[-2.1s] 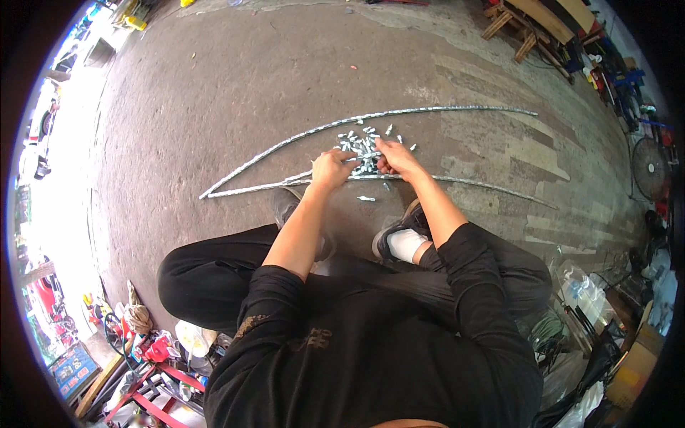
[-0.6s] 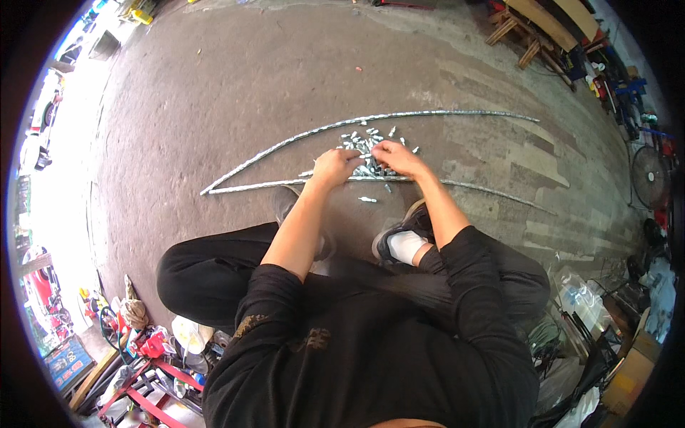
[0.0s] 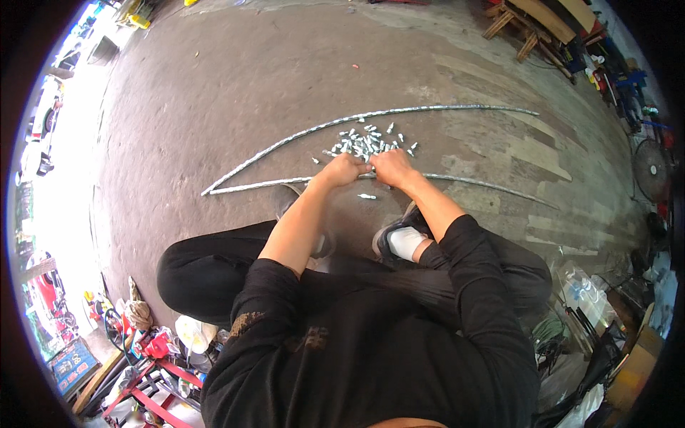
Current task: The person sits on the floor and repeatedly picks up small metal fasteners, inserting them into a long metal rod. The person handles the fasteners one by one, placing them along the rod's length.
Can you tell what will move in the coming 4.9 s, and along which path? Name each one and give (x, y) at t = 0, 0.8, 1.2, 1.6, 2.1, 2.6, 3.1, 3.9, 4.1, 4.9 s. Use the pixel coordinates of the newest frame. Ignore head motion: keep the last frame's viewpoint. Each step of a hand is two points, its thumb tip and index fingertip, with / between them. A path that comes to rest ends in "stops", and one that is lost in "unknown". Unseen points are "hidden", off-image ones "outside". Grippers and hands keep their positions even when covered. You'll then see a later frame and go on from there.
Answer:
left hand: (369, 169)/(367, 169) (353, 162)/(349, 159) (355, 165)/(351, 161) (355, 164)/(351, 161) (356, 167)/(351, 163) (357, 168)/(352, 164) (356, 169)/(352, 162) (368, 168)/(364, 172) (362, 172)/(360, 167) (368, 184)/(363, 181)
right hand: (378, 169)/(374, 164) (370, 145)/(371, 151) (371, 147)/(372, 150) (372, 149)/(374, 151) (373, 151)/(375, 159) (372, 152)/(374, 164) (369, 144)/(371, 156) (369, 154)/(375, 158) (371, 162)/(372, 166) (374, 175)/(375, 172)

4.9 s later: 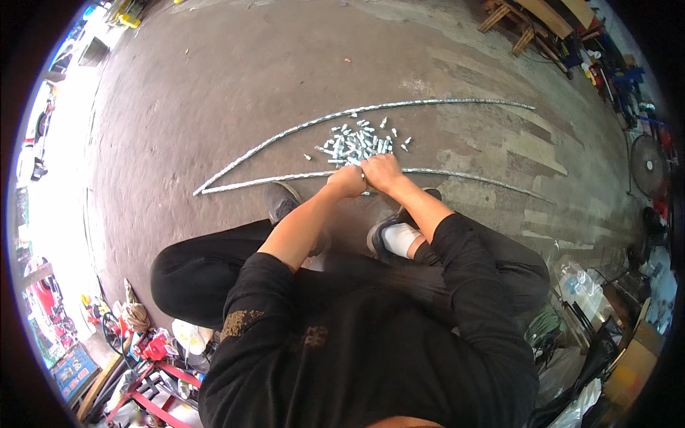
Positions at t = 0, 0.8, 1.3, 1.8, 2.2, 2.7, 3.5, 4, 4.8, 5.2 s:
short stick of joined metal fasteners: (362, 171) (359, 152) (358, 154) (358, 151) (358, 150) (363, 150) (358, 156) (346, 157) (369, 162) (364, 180)
left hand: (361, 180)/(357, 177) (349, 162)/(347, 157) (351, 161)/(348, 152) (349, 161)/(347, 150) (349, 160)/(348, 150) (351, 157)/(350, 164) (349, 158)/(350, 161) (348, 163)/(349, 161) (361, 167)/(358, 164) (358, 186)/(354, 183)
right hand: (367, 171)/(369, 168) (367, 150)/(367, 145) (370, 139)/(368, 146) (366, 141)/(366, 148) (367, 144)/(367, 144) (367, 151)/(365, 143) (368, 152)/(368, 153) (371, 137)/(376, 143) (369, 176)/(373, 178) (365, 183)/(371, 180)

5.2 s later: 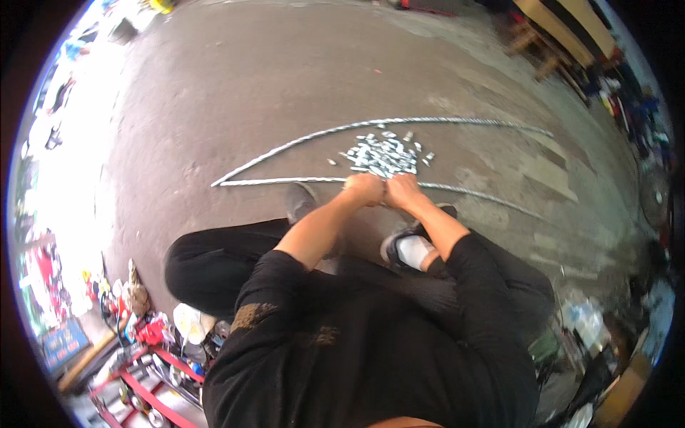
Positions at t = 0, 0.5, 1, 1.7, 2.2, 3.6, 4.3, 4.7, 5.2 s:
short stick of joined metal fasteners: (384, 189) (391, 176) (389, 163) (379, 159) (380, 165) (369, 171) (372, 176) hidden hidden
left hand: (378, 195)/(374, 192) (384, 186)/(379, 175) (373, 151)/(377, 159) (369, 142)/(370, 140) (376, 146)/(379, 146) (371, 150)/(371, 150) (368, 153)/(368, 154) (360, 135)/(368, 144) (358, 168)/(333, 152)
right hand: (385, 193)/(391, 190) (403, 182)/(399, 183) (404, 162)/(400, 160) (382, 167)/(380, 167) (374, 183)/(378, 182) (366, 186)/(368, 183) (364, 193)/(371, 190) (391, 159)/(391, 156) (407, 165)/(425, 154)

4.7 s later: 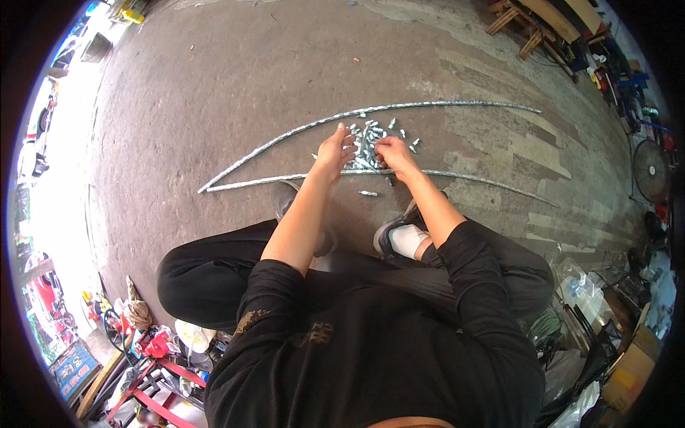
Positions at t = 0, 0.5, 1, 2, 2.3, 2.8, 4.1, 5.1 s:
left hand: (342, 127)/(351, 134) (343, 160)/(317, 145) (360, 158)/(354, 137) (369, 170)/(356, 163) (368, 169)/(359, 165) (363, 150)/(362, 151) (356, 150)/(355, 138) (362, 146)/(357, 123)
right hand: (376, 147)/(376, 144) (394, 152)/(411, 138) (377, 154)/(374, 138) (364, 177)/(371, 171) (363, 172)/(361, 170) (369, 158)/(369, 155) (405, 139)/(406, 126) (359, 125)/(369, 120)

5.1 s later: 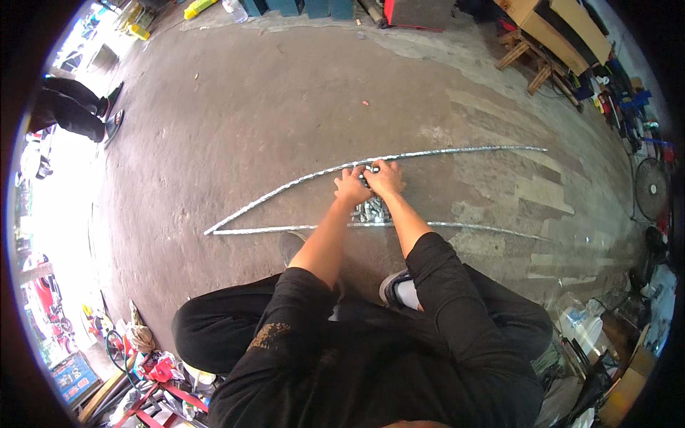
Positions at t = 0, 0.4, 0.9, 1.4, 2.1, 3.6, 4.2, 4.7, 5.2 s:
pile of small metal fasteners: (370, 198) (366, 202) (371, 212) (372, 223) stops
short metal fastener piece: hidden hidden hidden hidden hidden (363, 181) (367, 190) stops
left hand: (368, 194)/(362, 170) (362, 191)/(366, 181) (353, 199)/(360, 177) (352, 213)/(357, 203) (361, 204)/(362, 196) (348, 185)/(346, 176) (355, 191)/(352, 183) stops
right hand: (366, 173)/(375, 166) (373, 187)/(368, 176) (388, 187)/(383, 172) (396, 200)/(390, 193) (386, 192)/(385, 185) (375, 184)/(377, 177) (377, 182)/(380, 188) (383, 180)/(383, 186) (378, 185)/(379, 193)

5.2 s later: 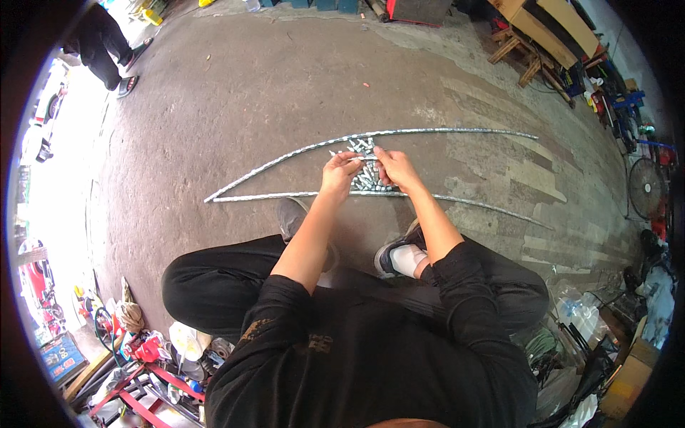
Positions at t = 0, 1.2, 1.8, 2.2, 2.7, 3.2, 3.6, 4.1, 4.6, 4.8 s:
short metal fastener piece: (367, 157) (366, 159) (365, 163) (363, 164) (365, 164) (344, 170) (344, 179) (362, 164) stops
left hand: (357, 161)/(354, 154) (356, 163)/(354, 157) (356, 163)/(355, 156) (353, 161)/(352, 154) (350, 158)/(353, 155) (338, 167)/(339, 169) (335, 169)/(340, 171) (345, 167)/(343, 166) (343, 166)/(339, 162) (344, 166)/(338, 162)
right hand: (376, 152)/(377, 162) (373, 155)/(371, 152) (375, 157)/(374, 154) (373, 152)/(365, 158) (361, 166)/(367, 164) (371, 166)/(373, 171) (399, 167)/(399, 161) (370, 160)/(373, 156) (365, 167)/(366, 162) (365, 164)/(369, 169)

